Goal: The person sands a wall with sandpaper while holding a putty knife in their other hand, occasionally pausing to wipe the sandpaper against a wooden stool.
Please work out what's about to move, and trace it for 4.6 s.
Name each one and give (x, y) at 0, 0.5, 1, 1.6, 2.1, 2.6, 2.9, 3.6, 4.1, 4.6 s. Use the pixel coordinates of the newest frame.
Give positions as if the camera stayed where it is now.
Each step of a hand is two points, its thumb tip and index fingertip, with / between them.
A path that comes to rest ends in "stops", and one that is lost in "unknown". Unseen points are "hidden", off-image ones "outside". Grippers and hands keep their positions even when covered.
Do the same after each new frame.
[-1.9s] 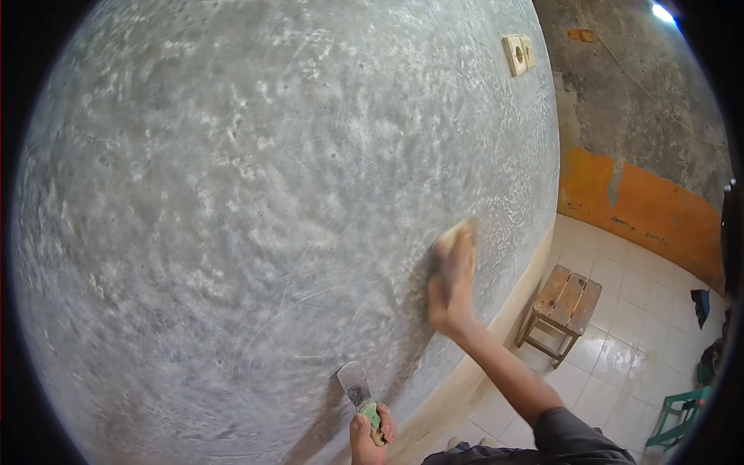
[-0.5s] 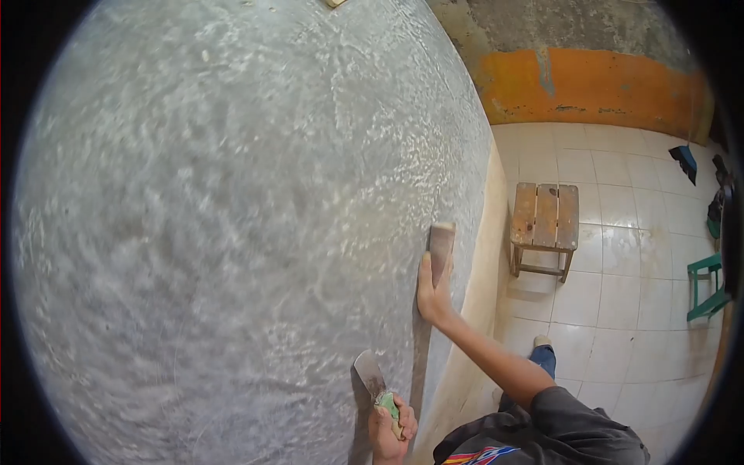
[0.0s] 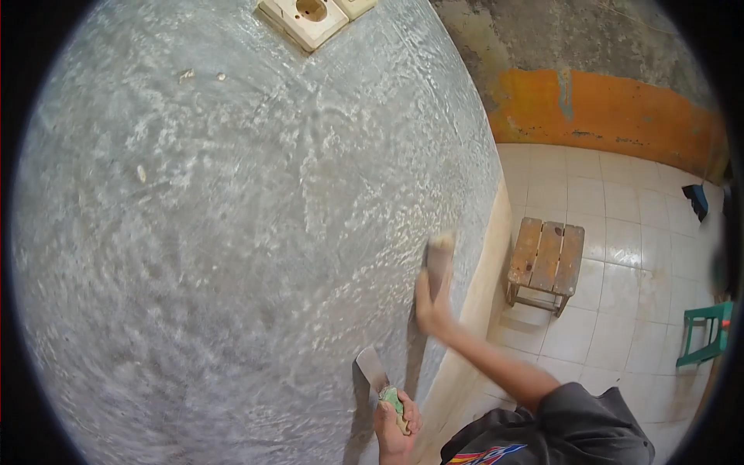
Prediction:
folded sandpaper sheet: (439, 258) (429, 247) (421, 286) (424, 262) (443, 199) (447, 165) (458, 143) (482, 153) (466, 111) (425, 50)
green-handled putty knife: (385, 389) (390, 361) (393, 353) (418, 333) (434, 303) (441, 271) (453, 247) (479, 163) (468, 148) (453, 169)
left hand: (379, 404)/(403, 399) (383, 376)/(408, 373) (385, 365)/(411, 364) (412, 345)/(437, 342) (432, 316)/(456, 313) (438, 283)/(461, 283) (452, 256)/(473, 259) (491, 163)/(498, 168) (478, 148)/(480, 151) (465, 170)/(465, 169)
right hand: (418, 281)/(440, 250) (416, 273)/(437, 235) (414, 312)/(412, 279) (424, 296)/(412, 259) (435, 233)/(428, 194) (435, 197)/(431, 162) (448, 168)/(447, 135) (486, 174)/(472, 149) (468, 134)/(453, 110) (433, 80)/(409, 49)

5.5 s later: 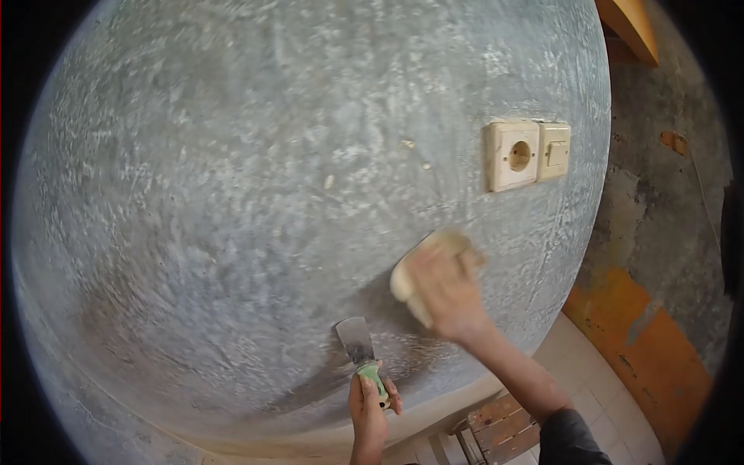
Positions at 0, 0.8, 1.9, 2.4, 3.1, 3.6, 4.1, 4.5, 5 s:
folded sandpaper sheet: (430, 272) (331, 296) (323, 242) (222, 334) (224, 335) (213, 318) (160, 293) (121, 309) (130, 324)
green-handled putty knife: (365, 363) (304, 390) (255, 392) (208, 391) (210, 396) (207, 396) (175, 391) (142, 384) (137, 385)
left hand: (365, 378)/(378, 365) (308, 407)/(321, 396) (255, 404)/(269, 396) (204, 402)/(220, 398) (206, 407)/(224, 408) (205, 409)/(222, 412) (172, 401)/(187, 403) (139, 393)/(152, 397) (133, 392)/(145, 397)
right hand: (420, 297)/(413, 259) (337, 306)/(311, 271) (313, 277)/(296, 235) (236, 338)/(215, 305) (234, 333)/(215, 305) (219, 333)/(195, 307) (172, 322)/(150, 297) (131, 321)/(115, 297) (136, 332)/(123, 314)

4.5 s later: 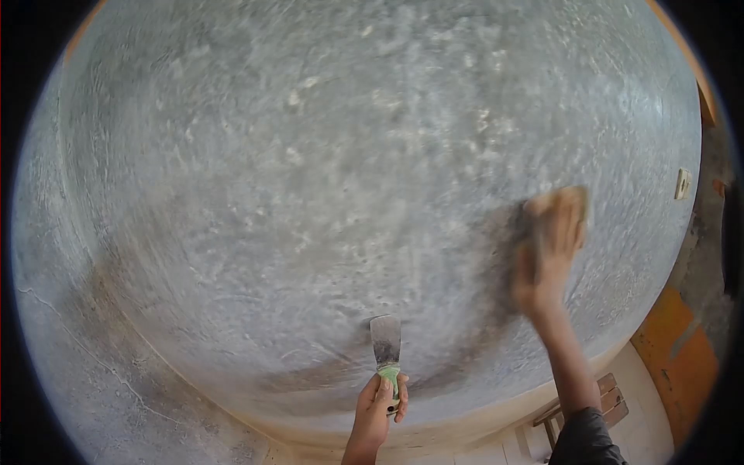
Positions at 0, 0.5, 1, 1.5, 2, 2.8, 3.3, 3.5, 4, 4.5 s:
folded sandpaper sheet: (555, 219) (486, 253) (396, 272) (472, 199) (295, 305) (220, 280) (215, 317) (187, 235) (150, 311) (104, 243)
green-handled putty knife: (388, 364) (364, 367) (342, 363) (292, 367) (233, 362) (227, 373) (225, 371) (203, 364) (158, 350) (154, 354)
left hand: (385, 379)/(405, 381) (358, 381)/(378, 384) (342, 377)/(364, 376) (289, 380)/(311, 380) (226, 370)/(244, 375) (222, 381)/(239, 388) (220, 380)/(237, 384) (199, 372)/(215, 376) (156, 357)/(167, 360) (151, 360)/(161, 364)
right hand: (526, 241)/(530, 202) (473, 269)/(464, 238) (409, 292)/(363, 270) (443, 220)/(452, 171) (280, 319)/(277, 288) (216, 304)/(202, 267) (222, 336)/(198, 313) (194, 275)/(176, 247) (159, 322)/(141, 301) (111, 262)/(98, 237)

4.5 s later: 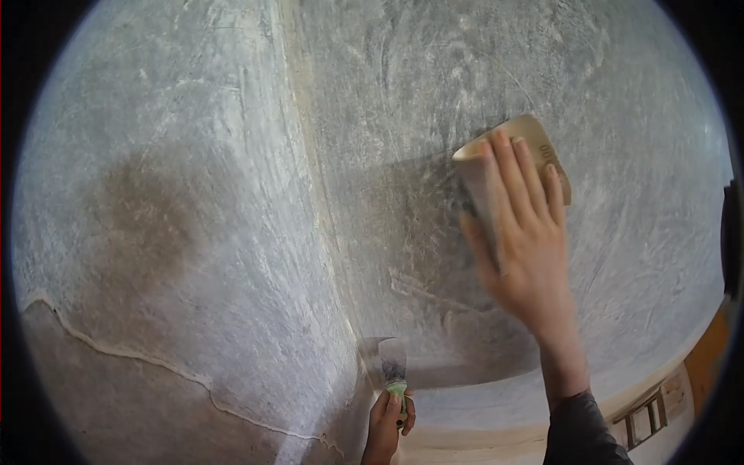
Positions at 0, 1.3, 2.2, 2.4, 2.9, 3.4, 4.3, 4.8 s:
folded sandpaper sheet: (509, 172) (507, 365) (626, 331) (630, 339) (618, 353) (657, 318) (681, 313) (677, 328)
green-handled putty knife: (395, 382) (451, 379) (557, 369) (575, 365) (595, 367) (601, 363) (655, 346) (662, 343)
left hand: (394, 394)/(411, 395) (450, 389)/(459, 389) (557, 377)/(555, 385) (574, 374)/(572, 383) (596, 374)/(595, 379) (603, 367)/(599, 377) (655, 348)/(655, 362) (661, 342)/(661, 353)
right hand: (482, 218)/(490, 152) (485, 383)/(510, 350) (594, 341)/(625, 316) (605, 343)/(634, 324) (597, 367)/(619, 343) (639, 332)/(659, 309) (668, 322)/(684, 302) (666, 333)/(679, 315)

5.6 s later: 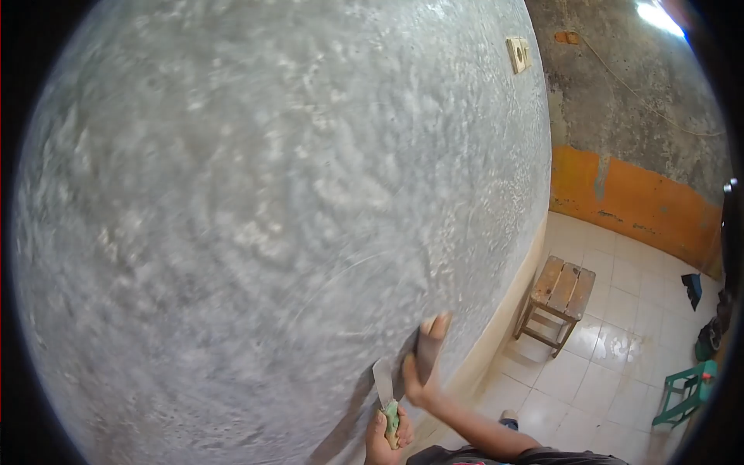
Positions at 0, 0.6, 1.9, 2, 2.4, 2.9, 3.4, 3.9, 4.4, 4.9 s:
folded sandpaper sheet: (431, 339) (493, 241) (524, 176) (529, 138) (537, 131) (541, 146) (542, 150) (546, 112) (542, 88) (533, 116)
green-handled putty knife: (388, 401) (455, 325) (514, 235) (519, 230) (524, 213) (530, 194) (536, 177) (549, 160) (547, 158) (537, 164)
left hand: (372, 407)/(399, 410) (447, 338)/(470, 345) (515, 239)/(527, 245) (519, 233)/(530, 238) (522, 215)/(534, 222) (528, 190)/(537, 203) (541, 175)/(545, 186) (553, 159)/(556, 167) (551, 158)/(551, 163) (543, 164)/(540, 168)
right hand: (407, 356)/(426, 322) (475, 257)/(492, 223) (515, 192)/(516, 165) (519, 154)/(521, 129) (527, 148)/(529, 125) (529, 153)/(535, 138) (538, 163)/(536, 143) (544, 125)/(540, 107) (539, 104)/(536, 84) (537, 125)/(528, 104)

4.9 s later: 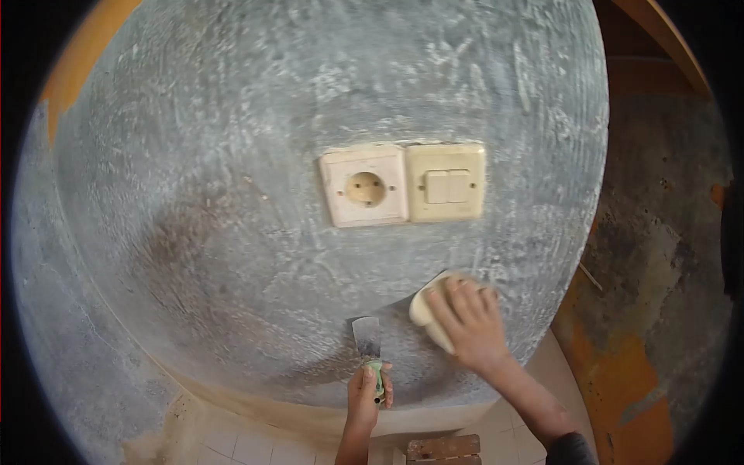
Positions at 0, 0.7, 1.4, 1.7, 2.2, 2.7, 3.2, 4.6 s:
folded sandpaper sheet: (444, 308) (349, 278) (251, 289) (240, 291) (214, 237) (168, 266) (154, 245) (131, 281)
green-handled putty knife: (371, 359) (268, 352) (243, 348) (238, 346) (202, 340) (171, 330) (173, 336) (133, 313)
left hand: (364, 366)/(386, 368) (259, 357)/(281, 362) (230, 350)/(257, 358) (225, 349)/(253, 357) (192, 342)/(212, 347) (163, 330)/(180, 339) (165, 335)/(181, 344) (128, 313)/(138, 319)
right hand: (448, 323)/(446, 284) (324, 298)/(311, 268) (260, 306)/(233, 283) (252, 308)/(222, 288) (221, 271)/(199, 241) (174, 282)/(159, 261) (163, 267)/(146, 242) (137, 283)/(126, 263)

